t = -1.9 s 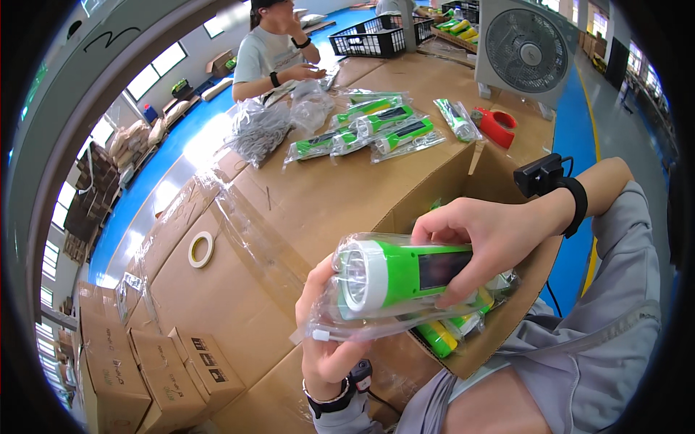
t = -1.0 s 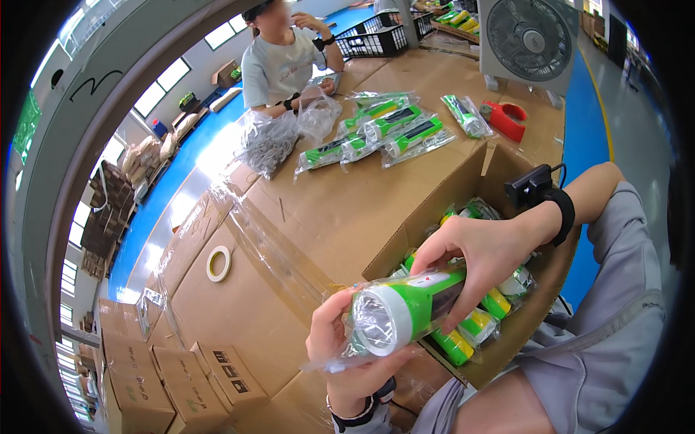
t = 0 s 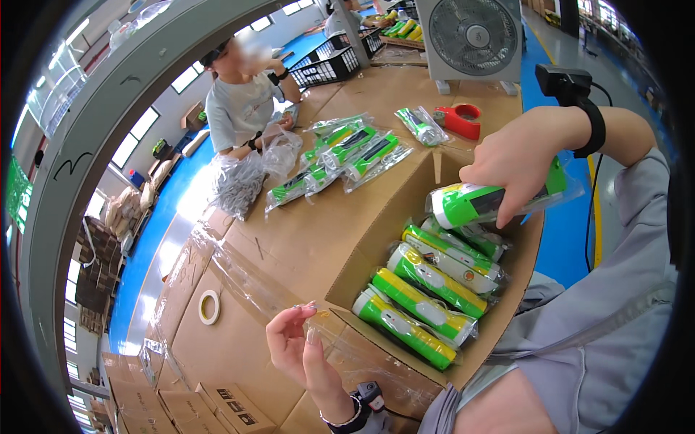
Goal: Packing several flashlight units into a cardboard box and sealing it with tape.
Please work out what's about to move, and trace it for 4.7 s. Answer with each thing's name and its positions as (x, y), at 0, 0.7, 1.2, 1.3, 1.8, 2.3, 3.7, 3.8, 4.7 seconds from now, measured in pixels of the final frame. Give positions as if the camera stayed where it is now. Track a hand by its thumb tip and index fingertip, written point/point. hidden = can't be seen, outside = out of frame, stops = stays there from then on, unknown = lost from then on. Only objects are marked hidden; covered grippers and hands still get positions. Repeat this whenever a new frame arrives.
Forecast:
bagged green and yellow flashlight: (500, 197) (461, 228) (454, 237) (450, 236) (455, 229) stops
bagged green and yellow flashlight: (374, 157) (374, 157) (374, 157) (374, 157) (367, 160) (386, 178) (476, 204) (477, 202) (463, 209)
brown cardboard box: (434, 271) (434, 271) (434, 261) (433, 260) (433, 254) (437, 251) (437, 266) stops
left hand: (310, 335)/(295, 305) (349, 315)/(325, 288) (362, 318)/(341, 276) (356, 326)/(340, 279) (358, 344)/(354, 292) (355, 338)/(346, 296) (352, 332)/(340, 279) (353, 331)/(341, 279) (359, 327)/(345, 272)
right hand: (496, 226)/(483, 184) (457, 231)/(471, 225) (454, 249)/(460, 235) (458, 253)/(467, 237) (375, 141)/(371, 141) (383, 181)/(393, 170) (464, 189)/(450, 191) (461, 198)/(454, 181) (480, 229)/(484, 204)

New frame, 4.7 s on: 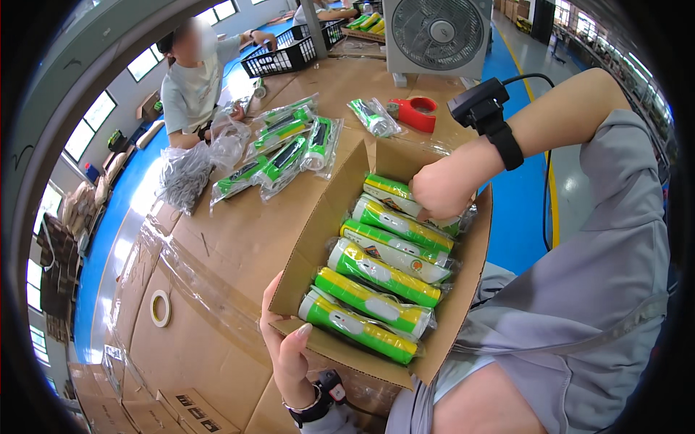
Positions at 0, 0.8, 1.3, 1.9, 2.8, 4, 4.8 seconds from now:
bagged green and yellow flashlight: (415, 204) (409, 204) (428, 208) hidden hidden hidden hidden
brown cardboard box: (382, 266) (380, 266) (386, 262) (383, 277) (397, 286) (405, 286) (410, 285)
left hand: (306, 331)/(289, 271) (307, 321)/(290, 269) (278, 305)/(256, 286) (363, 310)/(358, 316) (450, 291)/(461, 263) unknown
right hand: (433, 224)/(437, 199) (457, 235)/(465, 205) (462, 167)/(465, 171) (383, 248)/(394, 237) (395, 290)/(361, 306) (337, 273)/(340, 292) (346, 245)/(360, 244)

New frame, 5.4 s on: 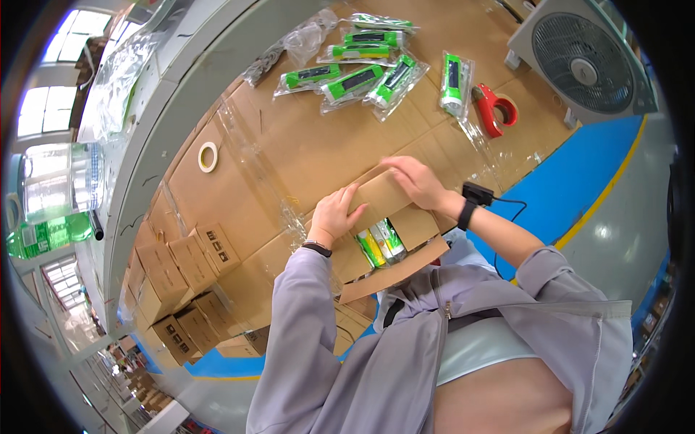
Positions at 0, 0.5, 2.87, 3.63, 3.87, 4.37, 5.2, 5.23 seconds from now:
brown cardboard box: (386, 237) (389, 236) (373, 228) (374, 223) stops
bagged green and yellow flashlight: (383, 240) (383, 240) (383, 240) (383, 240) (383, 240) (380, 218) (377, 239) (376, 237)
left hand: (364, 205)/(356, 184) (367, 202)/(360, 183) (384, 246)/(361, 185) (367, 239)/(366, 228) (390, 254)/(386, 238) (391, 248)/(390, 228) (359, 220)/(370, 207) (354, 216)/(365, 203)
right hand: (399, 178)/(393, 168) (403, 291)/(412, 269) (418, 241)/(424, 252) (406, 223)/(424, 193) (436, 197)/(452, 188) (463, 255)/(466, 257) (471, 269)/(473, 268) (468, 270)/(470, 270)

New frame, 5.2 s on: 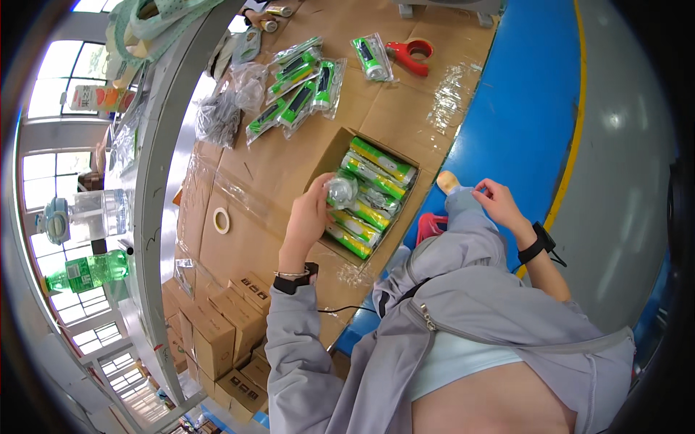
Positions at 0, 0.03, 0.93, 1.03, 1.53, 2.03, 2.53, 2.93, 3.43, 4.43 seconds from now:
bagged green and yellow flashlight: (342, 189) (341, 188) (361, 188) (366, 190) (367, 188) (255, 270) (319, 281) (305, 285) stops
left hand: (333, 191)/(340, 178) (327, 190)/(334, 178) (358, 201)/(348, 178) (375, 215)/(363, 177) (379, 212)/(389, 190) (254, 295)/(250, 294) (334, 287)/(340, 290) (319, 285)/(301, 286) (383, 246)/(369, 221) (385, 226)/(386, 220)
right hand: (474, 192)/(478, 192) (473, 195)/(477, 194) (466, 195)/(470, 194) (457, 187)/(461, 185) (423, 164)/(427, 163) (398, 196)/(398, 190) (408, 198)/(414, 201) (407, 211)/(416, 207) (409, 202)/(408, 202) (388, 195)/(398, 195)

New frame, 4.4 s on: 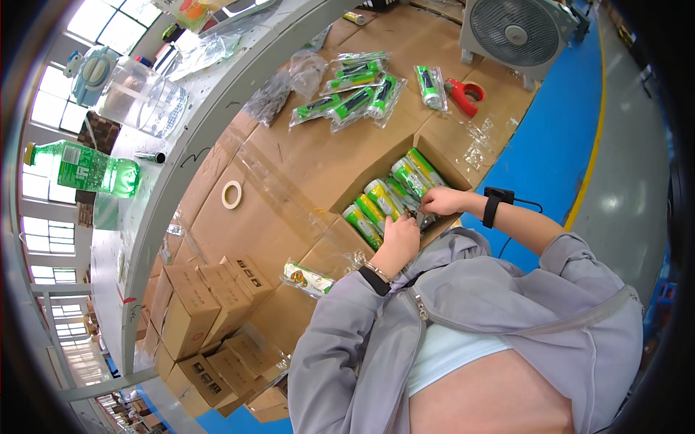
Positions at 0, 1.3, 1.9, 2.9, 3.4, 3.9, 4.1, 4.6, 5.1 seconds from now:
bagged green and yellow flashlight: (407, 200) (422, 179) (427, 200) (402, 192) (404, 198) (402, 202) (398, 198) (407, 199) (407, 199)
left hand: (410, 238)/(410, 234) (417, 237)/(416, 232) (414, 238)/(415, 231) (417, 237)/(418, 231) (413, 240)/(416, 234) (413, 240)/(413, 237) (417, 239)/(414, 241) (418, 224)/(388, 187) (412, 239)/(380, 195)
right hand: (420, 209)/(428, 213) (440, 199)/(462, 205) (430, 192)/(439, 187) (415, 210)/(421, 198) (422, 229)/(424, 208) (427, 233)/(423, 218) (421, 231)/(416, 220) (439, 223)/(439, 215) (509, 197)/(509, 195)

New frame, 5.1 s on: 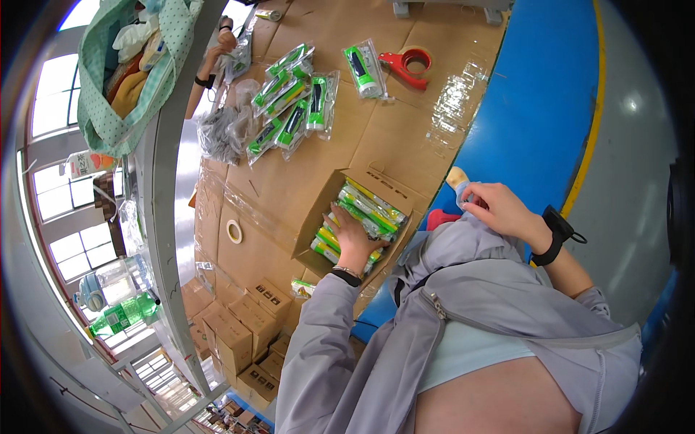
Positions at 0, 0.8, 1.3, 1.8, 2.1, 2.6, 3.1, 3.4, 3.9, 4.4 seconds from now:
bagged green and yellow flashlight: (305, 289) (305, 289) (305, 289) (327, 284) (329, 275) (306, 291) (355, 231) (378, 212) (371, 202) (384, 195)
left hand: (385, 245)/(345, 211) (386, 243)/(359, 227) (348, 236)/(346, 230) (320, 283)/(325, 288) (323, 272)/(326, 272) (292, 291)/(296, 284) (338, 244)/(348, 235) (304, 249)/(301, 237) (323, 261)/(321, 253) (324, 252)/(324, 246)
right hand: (467, 208)/(469, 202) (476, 182)/(477, 178) (447, 179)/(450, 175) (394, 219)/(396, 210) (393, 232)/(396, 227) (383, 241)/(388, 235) (355, 242)/(354, 249) (377, 232)/(393, 220) (375, 221)/(383, 209) (395, 224)/(396, 221)

